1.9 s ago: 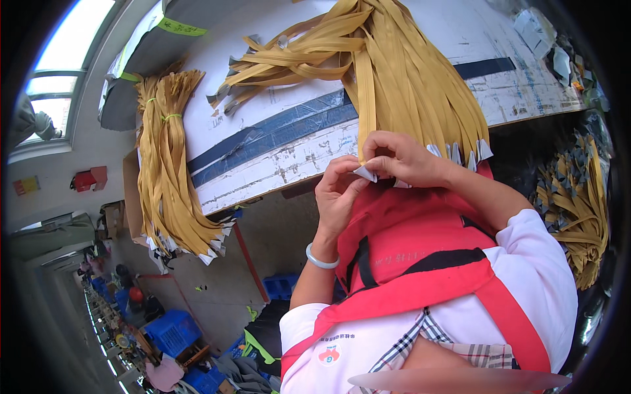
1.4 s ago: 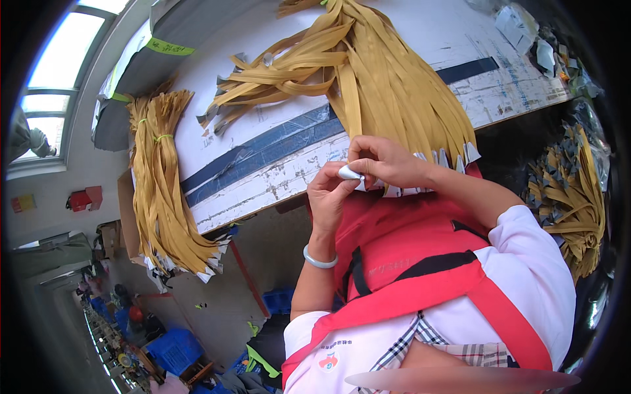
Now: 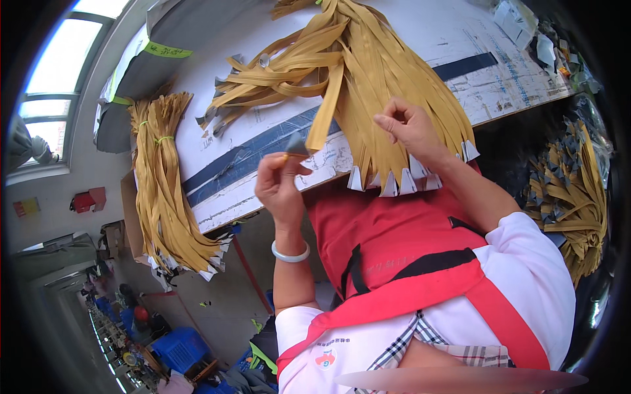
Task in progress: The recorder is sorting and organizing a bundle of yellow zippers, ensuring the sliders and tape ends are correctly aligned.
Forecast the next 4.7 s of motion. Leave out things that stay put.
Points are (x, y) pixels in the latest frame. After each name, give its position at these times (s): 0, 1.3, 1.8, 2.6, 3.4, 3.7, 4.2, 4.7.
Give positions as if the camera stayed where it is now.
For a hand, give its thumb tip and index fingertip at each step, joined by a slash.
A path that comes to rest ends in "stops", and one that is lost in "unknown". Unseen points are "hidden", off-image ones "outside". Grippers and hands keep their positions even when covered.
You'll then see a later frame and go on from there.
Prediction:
yellow strap with grey tip: hidden (339, 92) (338, 94) (335, 99) (319, 111) stops
yellow strap with grey tip: hidden hidden hidden hidden (357, 101) (344, 104) stops
left hand: (294, 162)/(291, 163) (360, 181)/(359, 175) (354, 170)/(352, 169) (353, 169)/(348, 169) (355, 148)/(357, 149) (342, 157)/(344, 147) (345, 160)/(351, 156) (345, 159)/(360, 157)
right hand: (375, 132)/(381, 137) (366, 171)/(362, 165) (361, 175)/(365, 168) (365, 157)/(371, 162) (380, 167)/(378, 161) (387, 187)/(382, 183) (374, 180)/(372, 172) (370, 184)/(366, 171)

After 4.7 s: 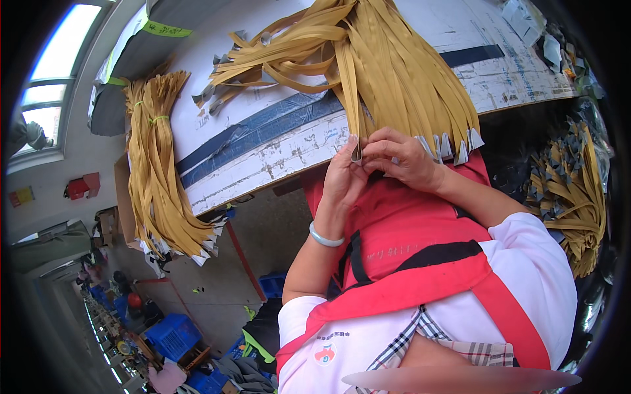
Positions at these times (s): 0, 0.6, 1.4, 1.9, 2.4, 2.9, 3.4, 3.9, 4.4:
left hand: (346, 139)/(361, 138) (358, 146)/(359, 137) (351, 131)/(348, 132) (345, 134)/(343, 134) (269, 153)/(269, 149) (340, 171)/(340, 160) (355, 167)/(351, 162) (351, 156)/(347, 152) (352, 159)/(350, 161)
right hand: (372, 165)/(368, 151) (374, 148)/(375, 146) (356, 136)/(362, 130) (356, 122)/(358, 126) (369, 155)/(373, 150) (355, 168)/(359, 166) (362, 164)/(363, 158) (354, 139)/(356, 134) (359, 140)/(362, 145)

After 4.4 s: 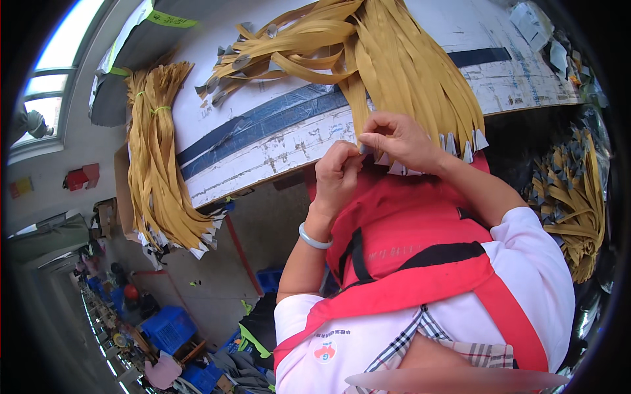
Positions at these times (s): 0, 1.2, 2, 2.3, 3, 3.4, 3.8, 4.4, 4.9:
yellow strap with grey tip: (356, 91) (284, 82) (284, 82) (284, 82) (284, 82) hidden hidden hidden hidden
yellow strap with grey tip: hidden (340, 90) (346, 86) (351, 85) (341, 83) (309, 90) stops
left hand: (358, 155)/(356, 156) (353, 160)/(364, 162) (363, 155)/(358, 149) (359, 142)/(355, 142) (314, 144)/(308, 146) (336, 160)/(336, 155) (380, 169)/(383, 165) (382, 173)/(380, 165) (372, 157)/(369, 156)
right hand: (366, 135)/(369, 141) (376, 171)/(370, 163) (371, 150)/(369, 148) (363, 136)/(368, 130) (376, 129)/(381, 132) (420, 170)/(418, 166) (431, 164)/(427, 159) (387, 163)/(392, 161) (376, 159)/(384, 148)

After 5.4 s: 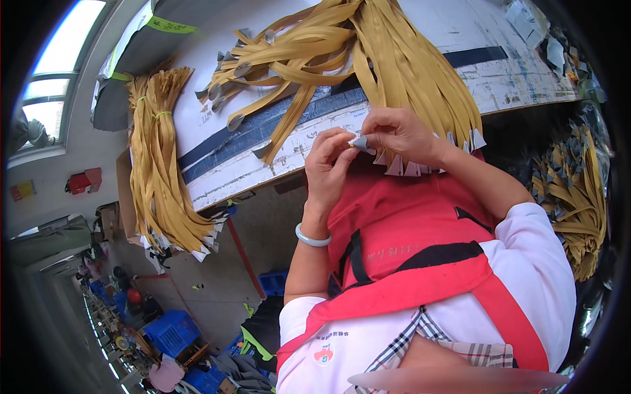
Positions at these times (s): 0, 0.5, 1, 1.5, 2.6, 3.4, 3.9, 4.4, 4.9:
yellow strap with grey tip: (365, 77) (336, 72) hidden hidden hidden hidden hidden hidden hidden
yellow strap with grey tip: hidden hidden (382, 86) (386, 79) (358, 72) hidden hidden hidden hidden
left hand: (352, 145)/(349, 138) (293, 155)/(289, 155) (369, 172)/(369, 162) (377, 173)/(375, 165) (326, 156)/(322, 158) (369, 171)/(370, 163) (374, 169)/(374, 160) (375, 164)/(370, 157) (365, 153)/(361, 150)
right hand: (367, 136)/(369, 137) (385, 131)/(389, 133) (391, 172)/(392, 167) (385, 168)/(389, 164) (385, 135)/(391, 141) (389, 164)/(387, 161) (388, 164)/(388, 160) (382, 159)/(384, 153) (366, 142)/(371, 137)

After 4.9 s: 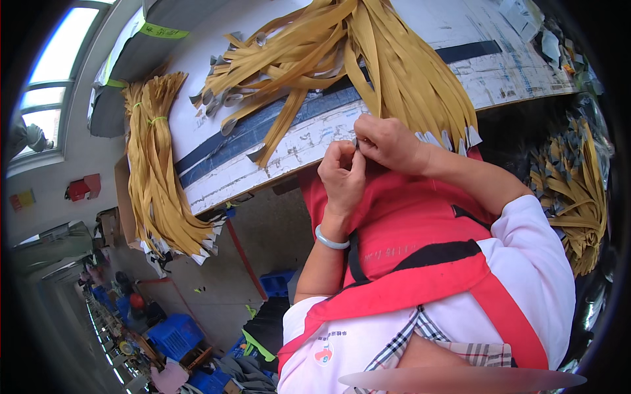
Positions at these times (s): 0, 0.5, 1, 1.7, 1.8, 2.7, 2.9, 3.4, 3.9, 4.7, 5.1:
yellow strap with grey tip: hidden hidden hidden hidden hidden hidden hidden (363, 87) (358, 74) (352, 60) (353, 63)
left hand: (359, 153)/(355, 149) (370, 159)/(366, 153) (235, 158)/(232, 154) (373, 165)/(367, 150) (371, 164)/(365, 153) (354, 152)/(348, 142) (357, 158)/(356, 152) (236, 149)/(229, 146) (384, 155)/(382, 140) (354, 136)/(351, 131) (352, 127)/(345, 120)
right hand: (360, 142)/(365, 136) (364, 146)/(370, 148) (402, 155)/(404, 151) (375, 150)/(378, 153) (372, 151)/(374, 154) (364, 139)/(365, 135) (366, 145)/(364, 144) (396, 143)/(393, 139) (397, 150)/(393, 145) (363, 141)/(365, 134) (355, 125)/(360, 122)

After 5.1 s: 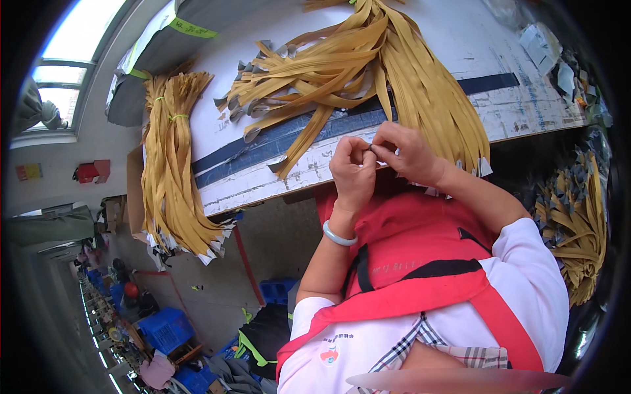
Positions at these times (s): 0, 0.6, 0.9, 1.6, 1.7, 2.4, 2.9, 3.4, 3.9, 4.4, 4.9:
yellow strap with grey tip: (382, 87) (370, 98) hidden hidden hidden hidden hidden hidden hidden hidden hidden
left hand: (374, 148)/(368, 140) (349, 160)/(346, 160) (294, 163)/(293, 157) (406, 177)/(406, 171) (401, 171)/(397, 167) (388, 167)/(381, 164) (381, 156)/(379, 139) (387, 158)/(377, 155) (389, 169)/(379, 169) (350, 173)/(350, 170) (413, 187)/(414, 183)
right hand: (377, 147)/(382, 145) (394, 148)/(400, 150) (413, 179)/(418, 172) (423, 168)/(424, 167) (420, 164)/(420, 164) (396, 165)/(400, 160) (391, 146)/(394, 142) (392, 146)/(395, 149) (394, 147)/(399, 151) (428, 159)/(429, 151) (439, 175)/(432, 168)

